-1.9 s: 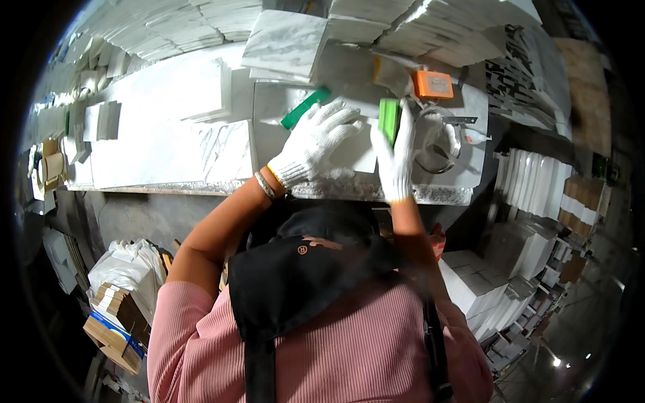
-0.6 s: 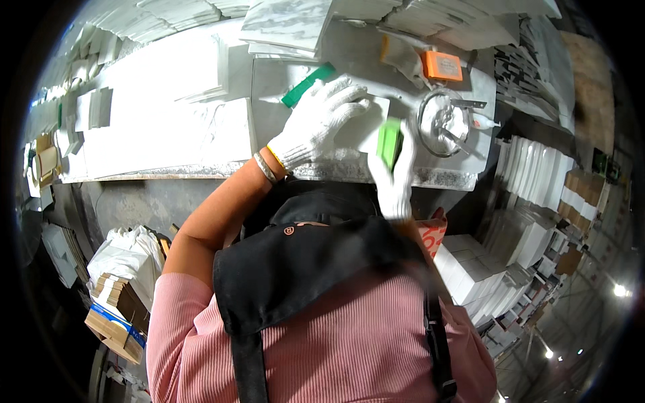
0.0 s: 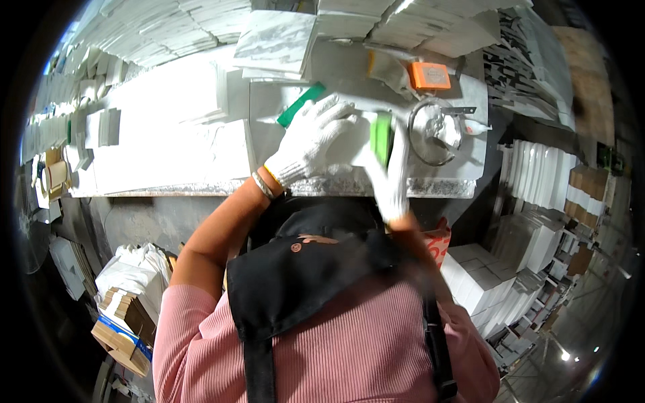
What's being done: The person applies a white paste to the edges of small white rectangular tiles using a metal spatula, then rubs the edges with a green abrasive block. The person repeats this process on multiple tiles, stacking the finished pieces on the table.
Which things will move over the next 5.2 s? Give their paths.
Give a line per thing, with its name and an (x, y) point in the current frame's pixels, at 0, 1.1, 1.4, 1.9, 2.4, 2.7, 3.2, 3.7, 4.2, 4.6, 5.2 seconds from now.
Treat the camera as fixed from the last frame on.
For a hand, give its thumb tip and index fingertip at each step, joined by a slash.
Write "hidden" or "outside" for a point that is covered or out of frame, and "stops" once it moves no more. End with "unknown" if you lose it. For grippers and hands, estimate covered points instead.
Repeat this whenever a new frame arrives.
green abrasive block: (381, 138) (386, 153) (378, 167) stops
small white rectangular tile: (350, 139) (347, 133) (339, 131) (342, 136) (342, 136) (341, 135) (341, 133) (360, 154) (376, 148) (399, 155) (390, 140)
left hand: (345, 164)/(352, 121) (370, 166)/(380, 119) (344, 192)/(362, 164) (287, 179)/(287, 167) (315, 161)/(311, 132) (315, 158)/(309, 135) (318, 145)/(309, 108) (355, 148)/(363, 118) (368, 142)/(376, 127) (404, 142)/(401, 122) (398, 135)/(395, 138)
right hand: (365, 151)/(393, 121) (398, 147)/(403, 127) (391, 154)/(400, 138) (380, 154)/(389, 138) (379, 161)/(374, 140) (380, 171)/(382, 155) (357, 149)/(375, 127) (380, 167)/(391, 142) (399, 187)/(403, 169) (419, 169)/(419, 166) (447, 155)/(447, 143)

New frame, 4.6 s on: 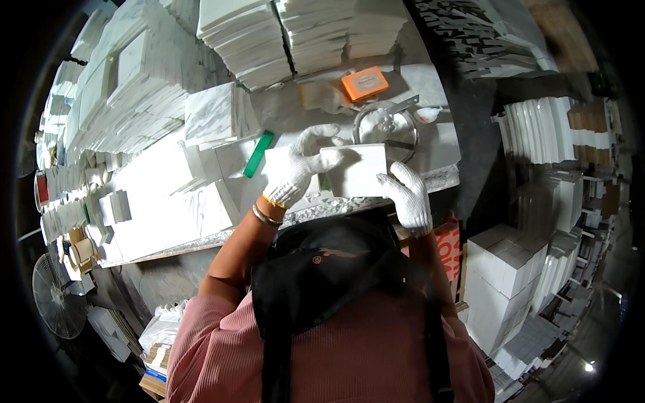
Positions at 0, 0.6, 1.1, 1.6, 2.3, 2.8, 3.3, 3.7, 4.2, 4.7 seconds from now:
small white rectangular tile: (356, 170) (345, 159) (347, 157) (349, 156) (355, 155) (354, 155) (352, 154) (351, 153) (354, 154) (356, 154)
metal spatula: (402, 145) (400, 144) (393, 132) (400, 131) (402, 132) (402, 131) (400, 142) (404, 154) stops
small white glue bottle: (428, 115) (428, 115) (428, 115) (428, 115) (428, 115) (428, 115) (428, 115) (428, 115) (431, 127) (418, 142)
left hand: (344, 160)/(343, 141) (344, 154)/(348, 156) (346, 154)/(352, 152) (350, 152)/(354, 149) (355, 149)/(360, 145) (352, 150)/(355, 143) (352, 149)/(356, 147) (350, 149)/(356, 148) (355, 149)/(357, 145) (355, 150)/(361, 146)
right hand: (375, 178)/(376, 175) (414, 152)/(408, 140) (404, 138)/(401, 130) (415, 137)/(409, 128) (420, 142)/(417, 131) (419, 142)/(418, 130) (408, 149)/(404, 142) (431, 127)/(441, 120) (427, 136)/(431, 124) (417, 154)/(418, 135)

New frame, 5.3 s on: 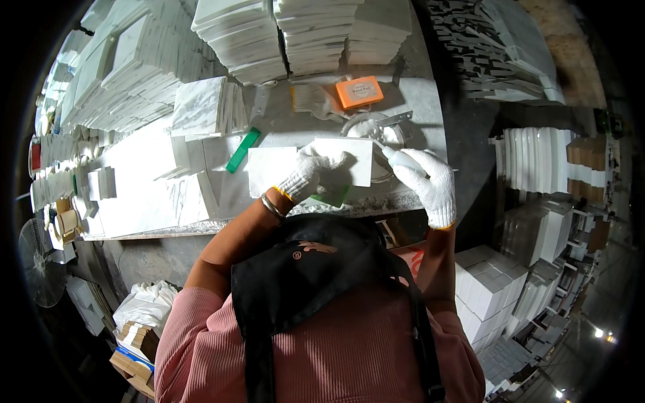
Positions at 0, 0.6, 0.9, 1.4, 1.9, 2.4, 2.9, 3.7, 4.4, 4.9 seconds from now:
metal spatula: (389, 167) (389, 167) (389, 167) (389, 167) (386, 163) (385, 154) (386, 148) (389, 158) (393, 168) (393, 168)
small white glue bottle: (402, 159) (401, 159) (429, 151) (423, 139) (422, 137) (422, 137) (422, 137) (422, 137) (422, 145) (399, 159)

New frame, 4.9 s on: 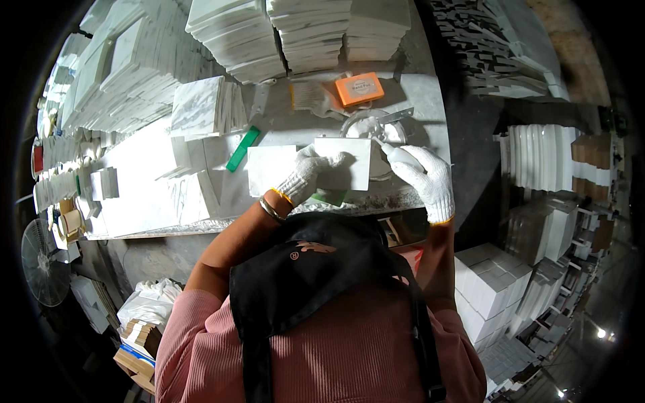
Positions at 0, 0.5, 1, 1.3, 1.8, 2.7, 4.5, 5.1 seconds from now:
small white rectangular tile: (341, 163) (341, 164) (341, 164) (341, 164) (339, 163) (337, 162) (349, 156) (295, 165)
small white glue bottle: (400, 157) (400, 157) (400, 157) (404, 156) (432, 146) stops
left hand: (339, 157)/(346, 156) (333, 161)/(342, 156) (338, 161)/(346, 156) (334, 161)/(344, 154) (333, 159)/(342, 151) (332, 158)/(338, 152) (347, 161)/(346, 144) (293, 151)/(290, 141)
right hand: (396, 166)/(401, 150) (398, 166)/(399, 151) (398, 165)/(399, 151) (404, 165)/(405, 151) (423, 152)/(429, 145) (403, 163)/(403, 157) (405, 166)/(407, 159) (403, 178)/(408, 165)

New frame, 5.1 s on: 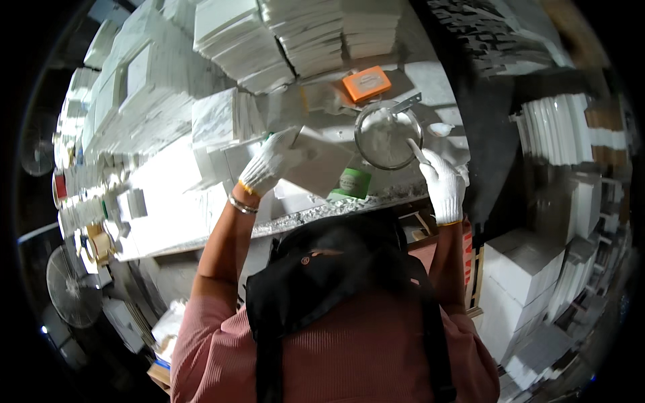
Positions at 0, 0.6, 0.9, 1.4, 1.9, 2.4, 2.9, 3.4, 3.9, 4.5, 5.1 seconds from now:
small white rectangular tile: (315, 164) (276, 153) (280, 147) (294, 152) (292, 142) (293, 174) stops
metal spatula: (416, 151) (392, 164) (396, 185) (365, 239) (357, 257) (324, 248) (317, 241) (347, 223) (336, 175) (335, 179) (329, 172)
left hand: (312, 151)/(308, 143) (289, 143)/(296, 126) (301, 147)/(308, 130) (306, 150)/(316, 134) (296, 137)/(306, 109) (321, 277)/(328, 270) (310, 259)/(308, 258) (270, 227)/(272, 220) (296, 196)/(293, 145) (299, 200)/(295, 150) (291, 183)/(295, 147)
right hand: (423, 163)/(425, 150) (400, 196)/(409, 175) (384, 204)/(399, 184) (355, 268)/(364, 261) (346, 293)/(357, 284) (309, 285)/(331, 266) (310, 276)/(315, 258) (339, 254)/(346, 232) (340, 191)/(339, 177) (340, 198)/(337, 182) (336, 195)/(332, 175)

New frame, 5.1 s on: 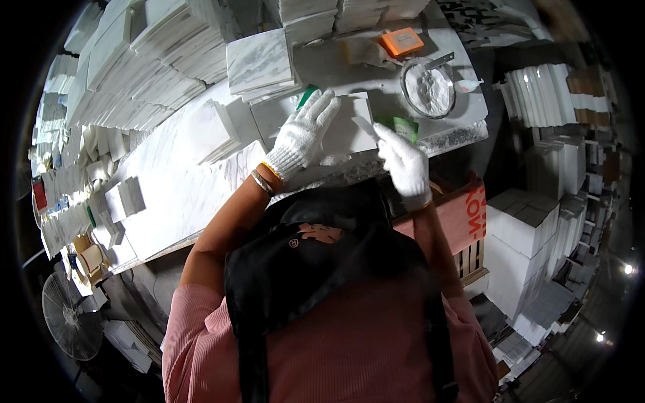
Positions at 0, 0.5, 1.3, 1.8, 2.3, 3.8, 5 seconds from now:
small white rectangular tile: (345, 124) (345, 124) (345, 124) (345, 124) (345, 126) (352, 113) (355, 114)
metal spatula: (367, 128) (367, 129) (401, 133) (361, 147) (403, 133) (355, 116) (376, 116)
left hand: (325, 142)/(333, 101) (326, 141)/(336, 98) (318, 198)/(328, 179) (339, 155)/(329, 101) (341, 156)/(339, 105) (342, 122)/(352, 105) (339, 117)/(350, 102)
right hand: (384, 147)/(377, 127) (377, 145)/(373, 129) (408, 151)/(407, 132) (378, 153)/(372, 138) (412, 145)/(414, 125) (379, 114)/(366, 101) (392, 125)/(383, 106)

